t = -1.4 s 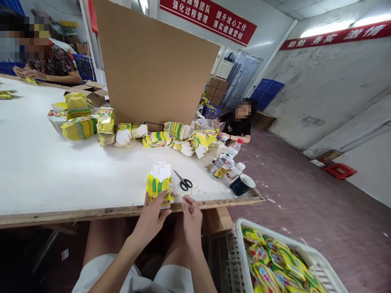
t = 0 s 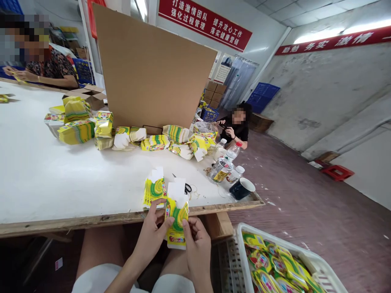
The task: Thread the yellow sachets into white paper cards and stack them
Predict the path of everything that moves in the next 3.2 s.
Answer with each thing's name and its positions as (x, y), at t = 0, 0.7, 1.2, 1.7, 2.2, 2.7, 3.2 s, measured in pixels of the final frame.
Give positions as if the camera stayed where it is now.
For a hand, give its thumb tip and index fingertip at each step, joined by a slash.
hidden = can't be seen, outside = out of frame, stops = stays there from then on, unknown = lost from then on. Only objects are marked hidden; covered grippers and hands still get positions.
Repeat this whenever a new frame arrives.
yellow paper carton with white flaps: (177, 216) (181, 238) (180, 235) (251, 230) hidden hidden hidden
yellow paper carton with white flaps: (157, 187) (157, 187) (157, 187) (156, 185) (165, 193) (170, 215) (174, 220)
left hand: (175, 215)/(171, 202) (181, 234)/(182, 208) (181, 230)/(183, 206) (166, 211)/(166, 193) (159, 208)/(159, 192) (169, 214)/(174, 206) (171, 218)/(169, 201)
right hand: (183, 220)/(181, 222) (194, 219)/(196, 206) (183, 223)/(185, 212) (248, 239)/(246, 235) (172, 198)/(175, 194) (176, 221)/(175, 216) (183, 220)/(186, 204)

